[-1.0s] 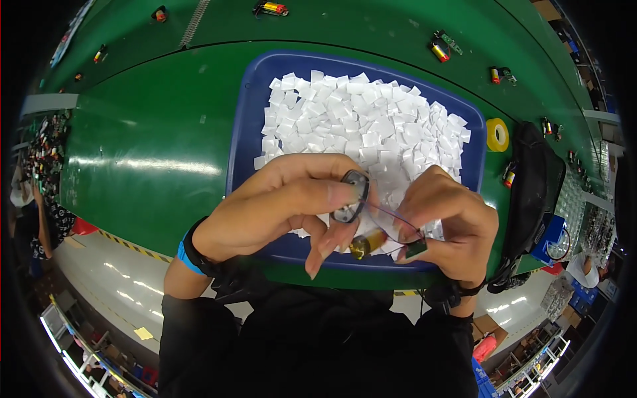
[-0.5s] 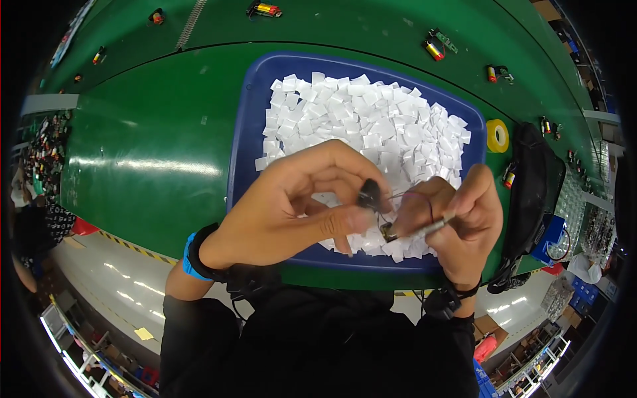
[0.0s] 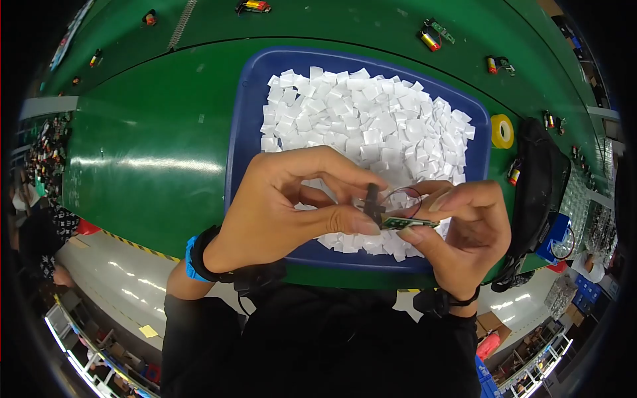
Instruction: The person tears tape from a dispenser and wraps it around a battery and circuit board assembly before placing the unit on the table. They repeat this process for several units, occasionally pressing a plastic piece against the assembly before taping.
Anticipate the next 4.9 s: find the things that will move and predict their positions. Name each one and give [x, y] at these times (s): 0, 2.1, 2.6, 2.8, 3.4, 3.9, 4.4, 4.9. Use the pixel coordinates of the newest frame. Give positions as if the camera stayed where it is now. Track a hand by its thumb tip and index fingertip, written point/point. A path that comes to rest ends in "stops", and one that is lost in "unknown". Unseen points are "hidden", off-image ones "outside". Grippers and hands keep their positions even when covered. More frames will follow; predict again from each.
battery and circuit board assembly: [393, 213] [378, 209] [381, 202] [382, 202] [367, 197] [372, 182] [365, 170] [370, 194]
left hand: [359, 230]/[371, 184] [353, 218]/[367, 187] [361, 220]/[371, 170] [360, 211]/[373, 170] [343, 241]/[350, 200] [336, 209]/[341, 174] [342, 196]/[346, 180] [337, 206]/[348, 193]
right hand: [396, 233]/[436, 198] [386, 233]/[396, 207] [394, 217]/[401, 202] [394, 216]/[400, 197] [382, 225]/[387, 204] [385, 214]/[384, 190] [386, 203]/[399, 181] [381, 210]/[395, 173]

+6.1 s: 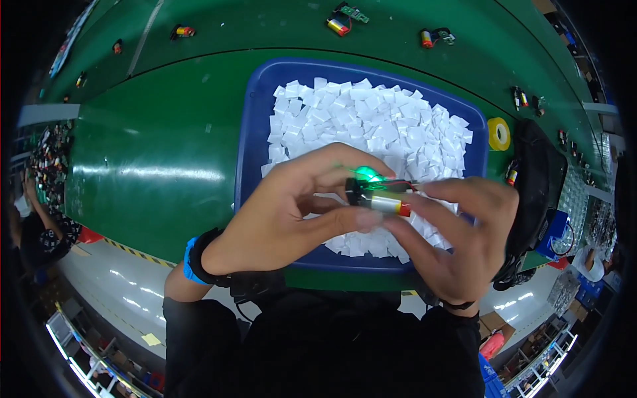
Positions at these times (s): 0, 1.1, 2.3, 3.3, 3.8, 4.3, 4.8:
battery and circuit board assembly: [380, 196] [378, 211] [364, 188] [388, 186] [387, 184] [398, 185] [385, 175]
left hand: [373, 223]/[386, 175] [368, 230]/[387, 188] [365, 187]/[371, 170] [364, 182]/[381, 158] outside [258, 166]/[297, 151] [373, 210]/[373, 182]
right hand: [397, 215]/[415, 200] [386, 228]/[394, 200] [377, 219]/[397, 185] [402, 204]/[421, 176] [414, 203]/[430, 198] [412, 209]/[431, 207] [407, 205]/[419, 194]

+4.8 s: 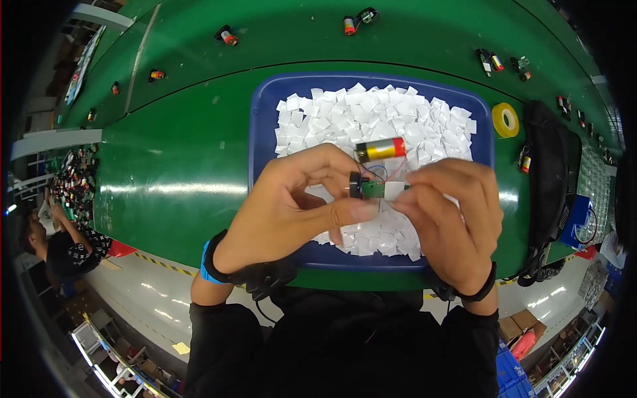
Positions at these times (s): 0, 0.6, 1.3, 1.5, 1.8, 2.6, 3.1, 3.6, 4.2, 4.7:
battery and circuit board assembly: [378, 172] [385, 190] [364, 215] [367, 210] [372, 210] [362, 184] [372, 195] [368, 196] [380, 196] [269, 30]
left hand: [368, 205]/[368, 180] [362, 205]/[362, 192] [353, 186]/[370, 195] [351, 176]/[375, 184] [363, 215]/[381, 194] [360, 210]/[361, 168] [371, 219]/[377, 170] [366, 214]/[373, 176] [375, 212]/[377, 187] [286, 36]/[278, 41]
right hand: [407, 199]/[412, 187] [392, 207]/[400, 180] [387, 221]/[396, 220] [387, 217]/[398, 217] [391, 218]/[400, 216] [398, 217]/[419, 188] [386, 222]/[398, 193] [391, 219]/[403, 195] [395, 215]/[407, 189] [412, 198]/[445, 194]

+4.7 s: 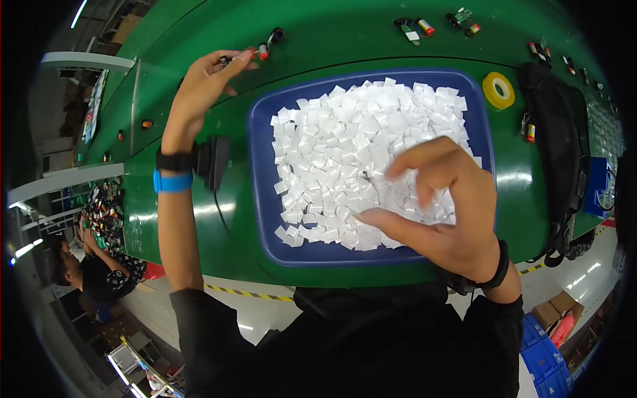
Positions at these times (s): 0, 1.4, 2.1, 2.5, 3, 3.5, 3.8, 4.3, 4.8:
battery and circuit board assembly: [231, 60] [177, 105] stops
battery and circuit board assembly: [269, 44] [376, 175] [364, 190] [351, 164] [339, 154] [348, 174] [335, 183] [332, 180] [335, 173]
left hand: [249, 59]/[248, 64] [334, 192]/[323, 165] [347, 225]/[352, 199] [333, 167]/[352, 165] [340, 173]/[351, 163] [345, 188]/[353, 169] [345, 179]/[359, 161] [359, 203]/[362, 164] [344, 197]/[343, 151]
right hand: [377, 195]/[408, 186] [361, 214]/[362, 200] [367, 226]/[374, 228] [384, 194]/[396, 172] [389, 178]/[388, 156] [383, 191]/[383, 163] [378, 200]/[379, 192] [380, 193]/[379, 183] [367, 215]/[378, 177]

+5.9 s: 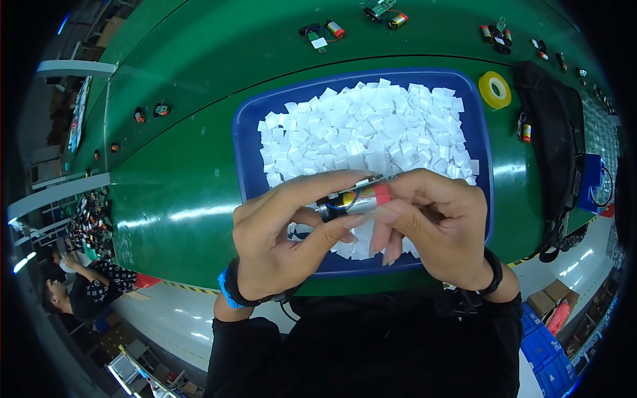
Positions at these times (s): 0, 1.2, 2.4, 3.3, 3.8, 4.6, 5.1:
battery and circuit board assembly: [355, 197] [236, 46] [166, 88] stops
battery and circuit board assembly: [320, 35] [320, 35] [362, 179] [361, 189] [342, 213] [343, 194] [346, 196]
left hand: [352, 219]/[346, 176] [266, 49]/[255, 53] [352, 226]/[352, 188] [347, 201]/[351, 173] [337, 200]/[349, 177] [359, 214]/[356, 162] [352, 215]/[350, 165]
right hand: [377, 214]/[369, 202] [388, 206]/[409, 182] [393, 192]/[388, 171] [384, 198]/[385, 166] [379, 225]/[380, 215] [387, 201]/[393, 185] [374, 223]/[386, 196]

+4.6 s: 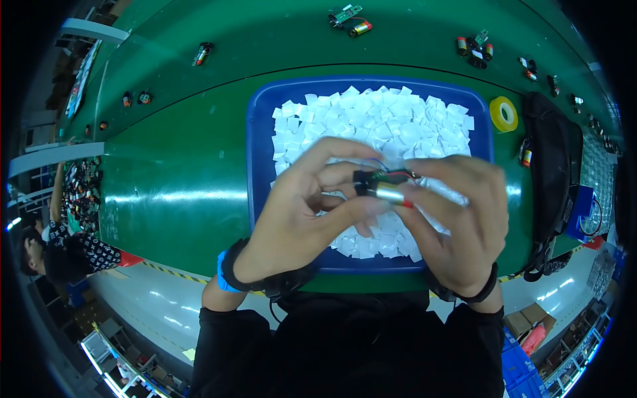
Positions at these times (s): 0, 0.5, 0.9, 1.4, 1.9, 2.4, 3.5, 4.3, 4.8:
battery and circuit board assembly: [383, 187] [385, 189] [391, 202] [297, 51] [285, 44] [263, 35] stops
battery and circuit board assembly: [350, 21] [350, 21] [350, 21] [350, 21] [325, 22] [399, 208] [384, 185] [389, 209] [385, 209]
left hand: [376, 211]/[378, 161] [372, 211]/[375, 162] [374, 220]/[378, 176] [302, 53]/[298, 47] [317, 33]/[306, 20] [357, 206]/[367, 216] [357, 216]/[364, 182] [359, 212]/[364, 196] [358, 189]/[374, 176]
right hand: [403, 202]/[417, 186] [392, 221]/[407, 197] [394, 222]/[404, 201] [402, 196]/[433, 208] [395, 199]/[434, 203] [408, 208]/[417, 198] [416, 199]/[420, 179] [395, 227]/[399, 203] [398, 225]/[398, 208]

